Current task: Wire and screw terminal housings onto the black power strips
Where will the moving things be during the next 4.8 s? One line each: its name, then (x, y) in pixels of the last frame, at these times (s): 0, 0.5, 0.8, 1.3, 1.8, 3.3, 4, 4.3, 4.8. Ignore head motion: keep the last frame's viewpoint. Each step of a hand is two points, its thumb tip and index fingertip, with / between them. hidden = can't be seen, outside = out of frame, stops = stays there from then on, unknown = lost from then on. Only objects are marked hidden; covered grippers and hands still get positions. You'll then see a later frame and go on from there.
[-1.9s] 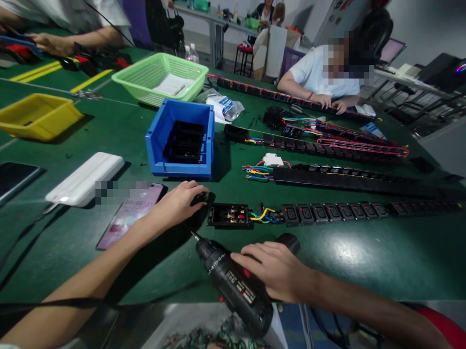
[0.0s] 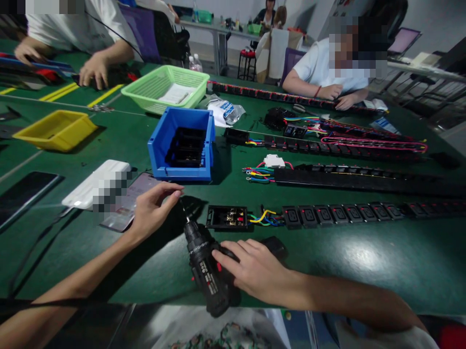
small brass screw: (181, 191) (247, 205) (239, 201) (233, 202) (236, 200) (239, 215) hidden hidden hidden
left hand: (182, 195)/(184, 190) (246, 206)/(251, 207) (241, 204)/(246, 205) (236, 206)/(242, 209) (236, 204)/(241, 201) (241, 216)/(243, 218) (240, 214)/(241, 218) (242, 211)/(237, 218) (244, 211)/(240, 216)
right hand: (234, 275)/(214, 253) (257, 216)/(253, 212) (250, 224)/(251, 223) (253, 220)/(252, 222) (253, 219)/(252, 220) (255, 218)/(255, 220) (255, 219)/(257, 221) stops

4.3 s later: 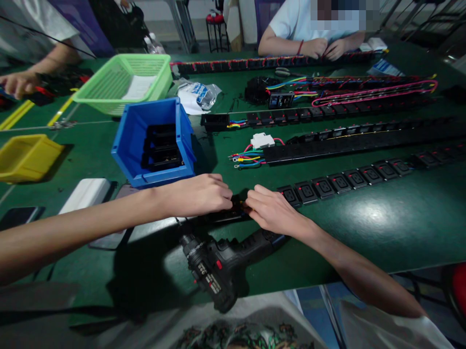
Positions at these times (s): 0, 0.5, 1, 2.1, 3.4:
left hand: (229, 205)/(226, 213) (233, 204)/(230, 209) (226, 206)/(227, 209) (227, 217)/(230, 210) (227, 223)/(230, 212)
right hand: (250, 209)/(252, 211) (250, 209)/(253, 211) (247, 209)/(251, 210) (247, 209)/(249, 209) (244, 223)/(245, 214)

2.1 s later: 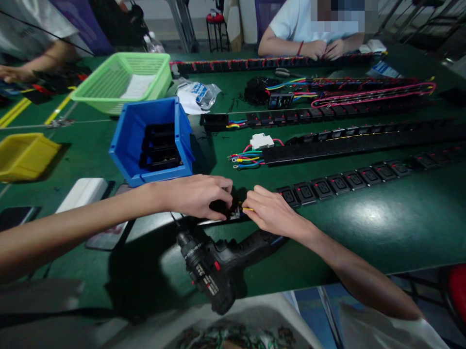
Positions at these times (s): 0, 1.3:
right hand: (245, 210)/(247, 210) (242, 224)/(243, 215)

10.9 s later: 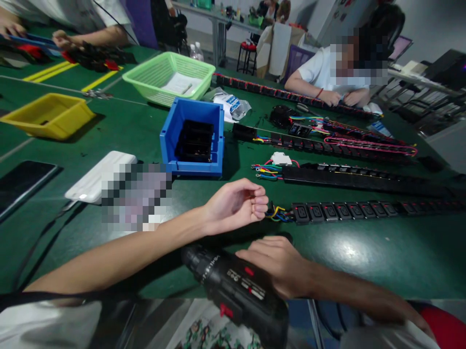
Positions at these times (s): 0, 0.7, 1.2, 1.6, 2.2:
black cordless drill: (244, 288) (305, 259) (310, 248) (335, 243) (376, 267)
left hand: (261, 189)/(255, 195) (249, 183)/(250, 187) (251, 183)/(249, 180) (252, 220)/(255, 200) (252, 224)/(254, 203)
right hand: (251, 281)/(238, 259) (316, 273)/(300, 297) (319, 258)/(308, 284) (339, 254)/(322, 261) (396, 289)/(360, 297)

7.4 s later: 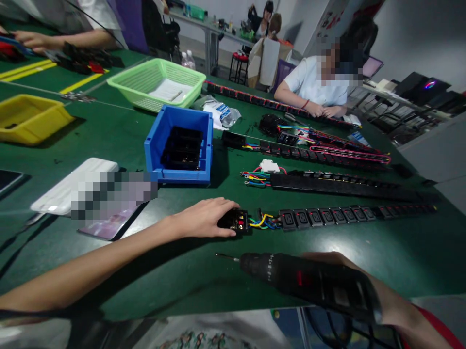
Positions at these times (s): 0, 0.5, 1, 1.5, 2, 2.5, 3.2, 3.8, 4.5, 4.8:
black cordless drill: (313, 283) (241, 287) (218, 277) (206, 277) (205, 273) stops
black power strip with sockets: (352, 214) (352, 214) (352, 214) (352, 214) (354, 215) (357, 211) (346, 196) stops
black terminal housing: (230, 220) (231, 222) (231, 222) (231, 222) (233, 221) (240, 214) (241, 191) stops
black power strip with white breaker: (342, 186) (342, 186) (342, 186) (342, 186) (342, 186) (342, 186) (342, 186) (343, 179) (343, 168) (350, 157)
left hand: (235, 233)/(240, 210) (212, 222)/(215, 211) (221, 321)/(251, 279) (210, 316)/(252, 266) (230, 256)/(252, 232) (246, 226)/(260, 207) (247, 198)/(261, 183) (246, 202)/(261, 180) (254, 181)/(258, 164) (263, 163)/(273, 139)
right hand: (326, 297)/(308, 279) (252, 276)/(237, 259) (226, 273)/(214, 260) (217, 292)/(210, 263) (317, 217)/(322, 203) unknown

